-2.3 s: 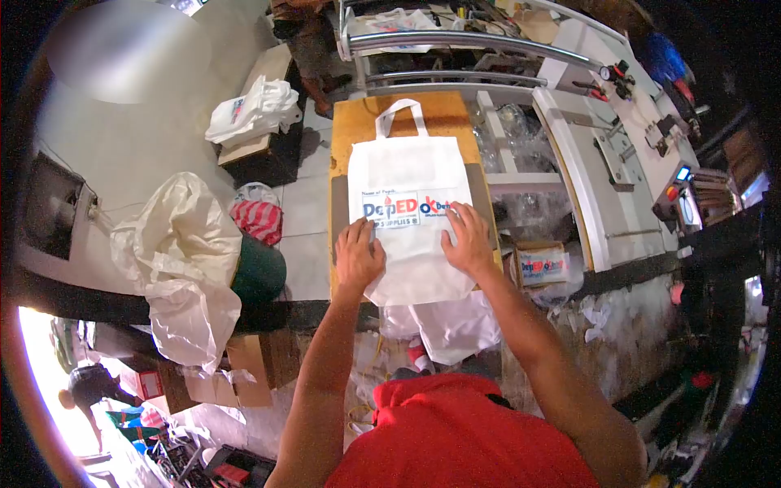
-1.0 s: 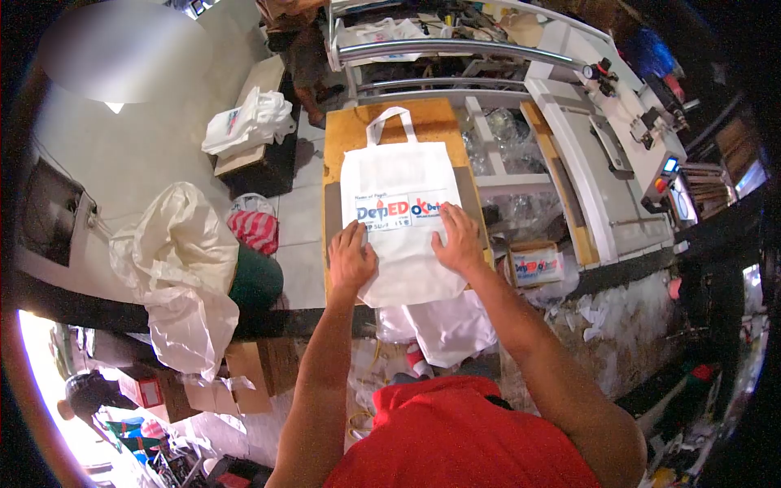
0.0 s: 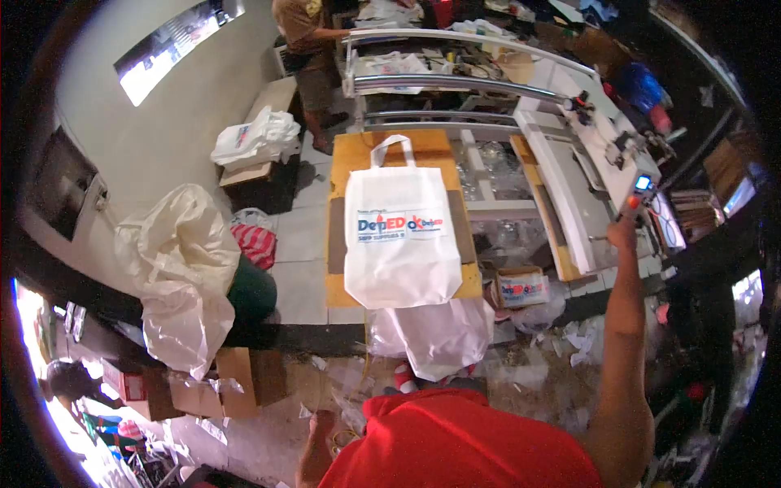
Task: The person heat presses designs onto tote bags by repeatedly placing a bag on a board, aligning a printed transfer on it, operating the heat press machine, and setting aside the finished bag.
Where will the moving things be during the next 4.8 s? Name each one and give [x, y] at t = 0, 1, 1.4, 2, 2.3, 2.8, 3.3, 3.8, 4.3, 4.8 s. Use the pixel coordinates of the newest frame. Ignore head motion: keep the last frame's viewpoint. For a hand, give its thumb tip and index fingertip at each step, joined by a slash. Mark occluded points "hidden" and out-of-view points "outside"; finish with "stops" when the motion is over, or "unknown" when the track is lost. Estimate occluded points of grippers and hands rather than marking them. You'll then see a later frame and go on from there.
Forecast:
white sliding heat press head: [598, 168] [462, 182] [413, 185] [385, 194] stops
white tote bag: [439, 337] [439, 337] [439, 337] [446, 334] [440, 332] [527, 354] [711, 199] [592, 217] stops
left hand: [331, 413]/[330, 413] [356, 402]/[353, 399] [357, 417]/[358, 419] [462, 477]/[464, 478] outside [487, 427]/[485, 418] [701, 178]/[713, 160] [575, 241]/[568, 227] stops
right hand: [610, 220]/[621, 205] [472, 237]/[477, 232] [472, 242]/[465, 229] [466, 322]/[479, 307] [464, 325]/[480, 309] [548, 338]/[543, 317] [730, 195]/[728, 178] [615, 236]/[613, 228] [619, 235]/[621, 228] [619, 238]/[621, 230]

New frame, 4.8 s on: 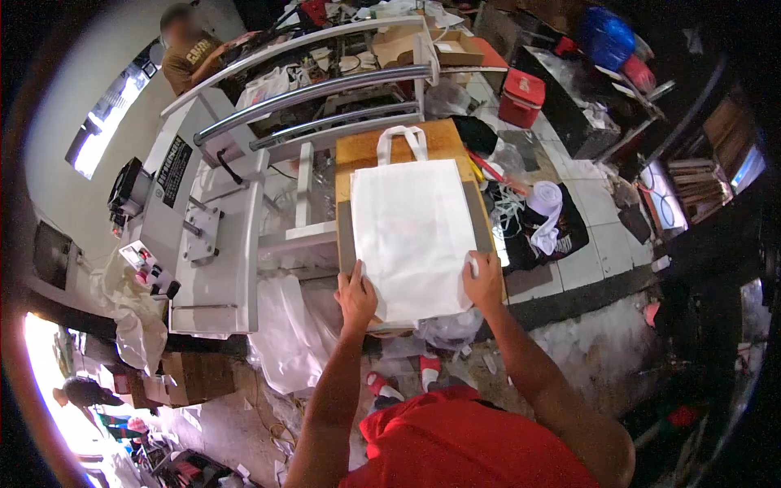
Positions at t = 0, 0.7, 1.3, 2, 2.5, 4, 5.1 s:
DepED printed transfer sheet: hidden hidden [374, 313] [351, 379] [412, 234] [412, 220] [398, 229]
left hand: [366, 278]/[359, 261] [330, 369]/[328, 366] [350, 469]/[346, 466] [354, 396]/[337, 377] [370, 246]/[363, 237] [379, 253]/[374, 237] [170, 300]/[153, 295]
right hand: [468, 263]/[472, 251] [461, 318]/[469, 312] [392, 300]/[387, 287] [385, 363]/[378, 362] [470, 215]/[480, 196] [447, 244]/[451, 228] [445, 244]/[452, 218]

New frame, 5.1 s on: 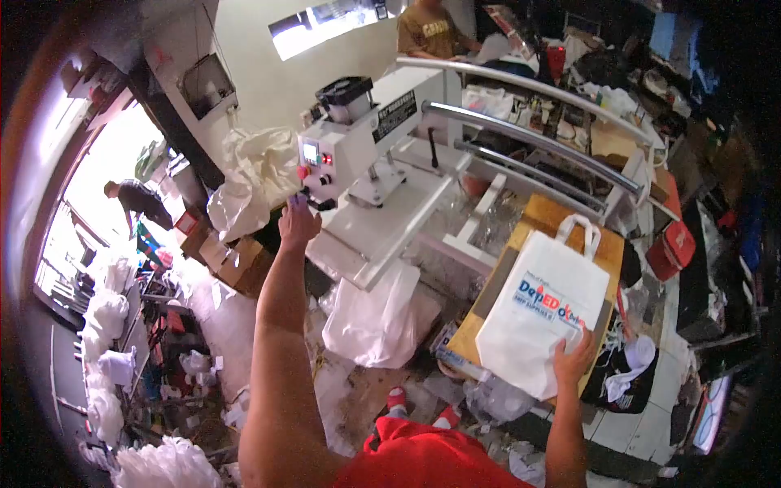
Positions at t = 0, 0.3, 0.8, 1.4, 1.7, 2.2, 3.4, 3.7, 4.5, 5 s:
white sliding heat press head: [364, 177] [367, 172] [370, 172] [410, 189] [450, 217] [534, 257] [572, 278] stops
white tote bag: [372, 320] [372, 320] [372, 320] [372, 320] [372, 320] [372, 320] [373, 340] [375, 337] [346, 333] [353, 334]
left hand: [315, 211]/[302, 194] [330, 212]/[326, 199] [327, 217]/[326, 199] [383, 239]/[375, 228] [438, 275]/[427, 266] [479, 338]/[491, 322] [348, 321]/[332, 310] [343, 317]/[332, 307] [310, 319]/[309, 300] [319, 322]/[322, 315]
right hand: [567, 339]/[587, 324] [565, 340]/[587, 325] [567, 340]/[588, 327] [568, 342]/[592, 328] [574, 339]/[598, 329] [513, 340]/[531, 318] [565, 354]/[590, 344] [549, 347]/[584, 342] [338, 452]/[353, 449] [358, 366]/[374, 371]

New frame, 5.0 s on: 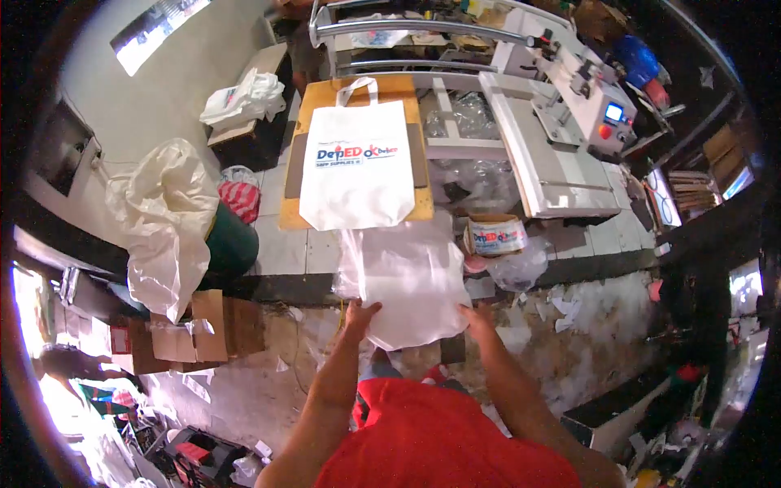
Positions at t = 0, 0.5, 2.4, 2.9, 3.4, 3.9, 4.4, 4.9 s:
white tote bag: [409, 287] [497, 323] [465, 239] outside [350, 155] stops
left hand: [377, 300]/[367, 294] [365, 288]/[368, 289] [361, 217]/[360, 190] [187, 4]/outside [306, 181]/[305, 167] [302, 181]/[301, 169] stops
right hand: [459, 300]/[467, 296] [552, 358]/[555, 337] [595, 221]/[595, 208] outside [402, 181]/[405, 170] [395, 177]/[404, 166] [375, 143]/[383, 124] [398, 172]/[406, 158]

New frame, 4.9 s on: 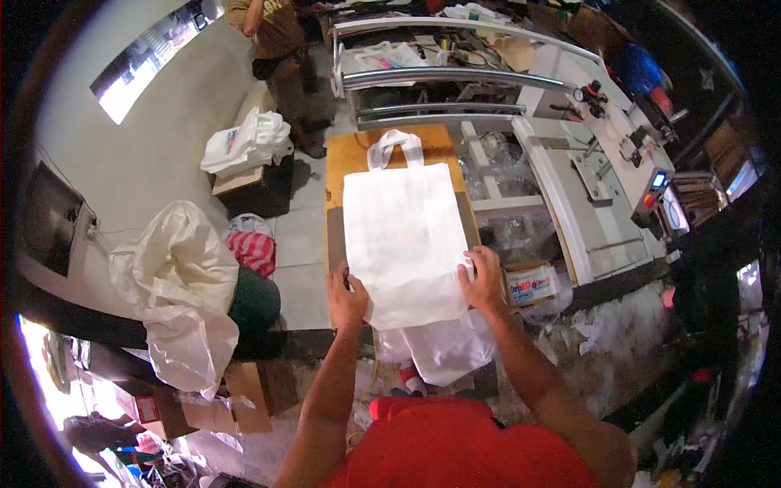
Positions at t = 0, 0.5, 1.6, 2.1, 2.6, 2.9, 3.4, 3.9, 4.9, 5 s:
DepED printed transfer sheet: [533, 284] [533, 284] [533, 284] [533, 284] [533, 284] [533, 284] [528, 283] [525, 279] [404, 237] [402, 236]
left hand: [351, 275]/[346, 262] [351, 277]/[349, 266] [354, 278]/[341, 276] [355, 280]/[343, 275] [354, 281]/[342, 275] [328, 309]/[320, 306] [406, 452]/[399, 453] [428, 417]/[421, 416] [364, 245]/[353, 235] [362, 241]/[350, 232]
right hand: [460, 265]/[468, 248] [458, 276]/[465, 259] [467, 266]/[474, 255] [459, 266]/[466, 261] [461, 265]/[467, 261] [517, 281]/[519, 280] [529, 286]/[524, 272] [532, 269]/[531, 264] [460, 236]/[465, 218] [444, 248]/[448, 229]

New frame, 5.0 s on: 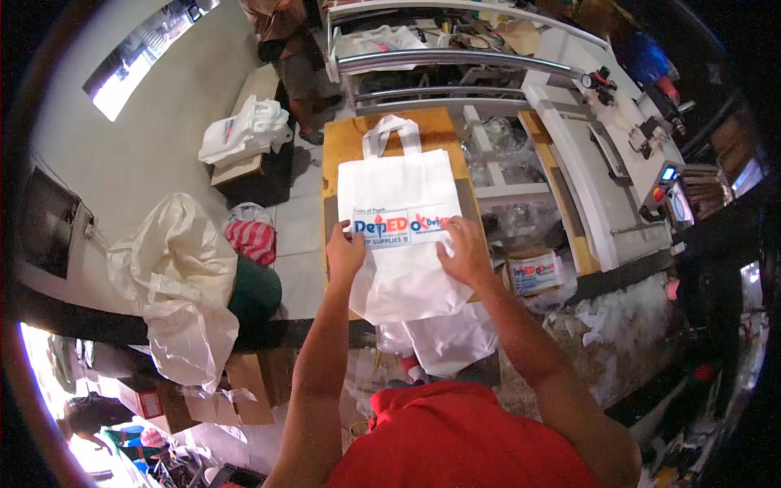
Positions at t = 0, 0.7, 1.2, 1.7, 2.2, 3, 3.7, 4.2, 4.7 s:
white sliding heat press head: [617, 154] [617, 154] [617, 154] [617, 154] [617, 154] [618, 156] [589, 160] [516, 165] [439, 185]
left hand: [359, 232]/[348, 222] [369, 262]/[364, 245] [368, 262]/[364, 245] [365, 261]/[360, 242] [294, 336]/[289, 331] [379, 414]/[377, 409] [405, 466]/[406, 454] [382, 381]/[382, 369] [412, 380]/[415, 373]

